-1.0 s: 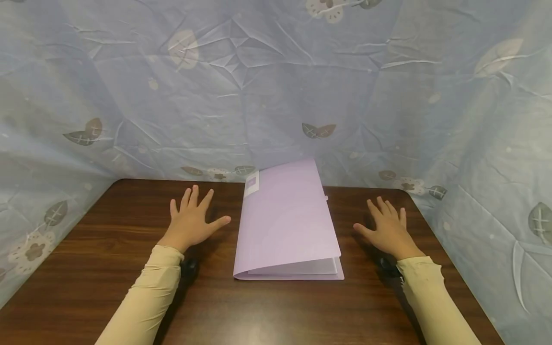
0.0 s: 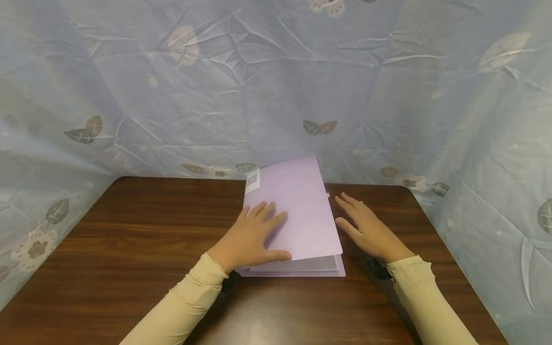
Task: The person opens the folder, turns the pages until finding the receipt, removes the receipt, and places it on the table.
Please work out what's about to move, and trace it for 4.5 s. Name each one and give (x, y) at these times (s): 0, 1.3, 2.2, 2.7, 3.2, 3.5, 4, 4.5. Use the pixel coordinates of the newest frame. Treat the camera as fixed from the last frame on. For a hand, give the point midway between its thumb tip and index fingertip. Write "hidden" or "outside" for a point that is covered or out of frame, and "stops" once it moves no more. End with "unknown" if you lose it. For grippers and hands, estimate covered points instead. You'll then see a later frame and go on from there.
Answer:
left hand: (287, 233) (311, 255) (309, 257) (311, 250) (312, 236) (311, 228) (305, 230) (279, 236)
right hand: (335, 209) (328, 235) (329, 238) stops

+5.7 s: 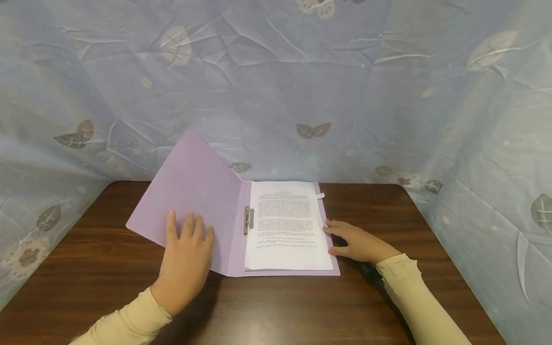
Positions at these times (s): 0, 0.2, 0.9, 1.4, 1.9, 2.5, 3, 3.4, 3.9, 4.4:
lilac folder: (241, 222) (240, 223) (240, 227) (240, 227) (239, 227) (242, 228) (262, 234) (262, 234) (264, 235) (278, 239)
left hand: (209, 240) (206, 249) (216, 242) (222, 234) (222, 235) (225, 236) (237, 240) (223, 235) (218, 238) (231, 244)

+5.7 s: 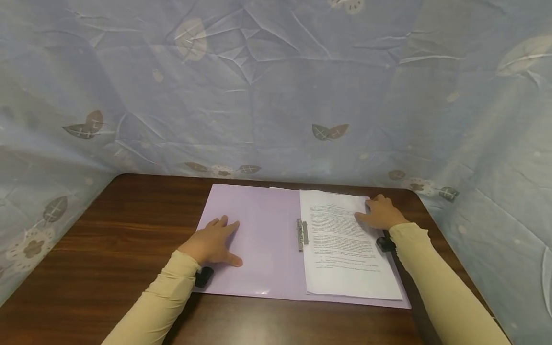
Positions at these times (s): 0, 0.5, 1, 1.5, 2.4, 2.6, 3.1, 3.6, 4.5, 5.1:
white printed top page: (344, 241) (345, 244) (342, 248) (345, 251) (351, 255) (352, 256) (360, 256) stops
right hand: (361, 208) (359, 209) (363, 198) (366, 191) (370, 219) (371, 226) (379, 220) (380, 225) (384, 227) (384, 219)

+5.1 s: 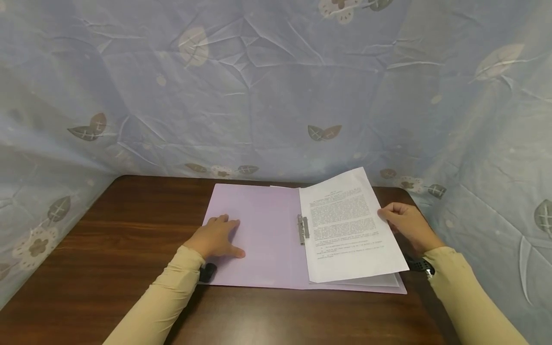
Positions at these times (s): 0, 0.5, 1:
white printed top page: (348, 228) (347, 225) (328, 222)
right hand: (377, 214) (369, 202) (335, 188)

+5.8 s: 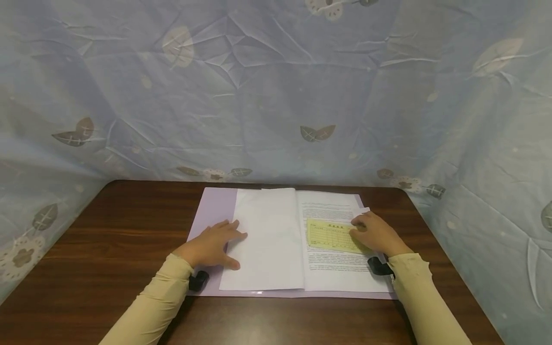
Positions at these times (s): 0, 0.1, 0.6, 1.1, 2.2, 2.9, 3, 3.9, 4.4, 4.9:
lilac folder: (286, 241) (286, 240) (284, 242) (284, 241) (256, 251) stops
white printed top page: (264, 239) (263, 239) (262, 240) (262, 240) (232, 249) stops
yellow receipt: (337, 236) (337, 236) (337, 236) (335, 236) (309, 242) (309, 244) (308, 244) (309, 246) (339, 223) (384, 222)
left hand: (243, 250) (243, 250) (244, 247) (244, 246) (228, 246) stops
right hand: (349, 227) (349, 227) (348, 228) (351, 228) (334, 233) (334, 236) (334, 236) (335, 235) (364, 210) (403, 209)

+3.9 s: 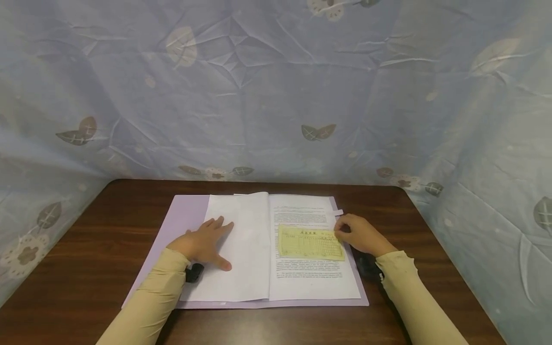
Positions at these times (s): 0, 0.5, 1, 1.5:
yellow receipt: (310, 243) (339, 220) (383, 220) (381, 218)
right hand: (335, 233) (364, 208) (402, 207) (395, 205)

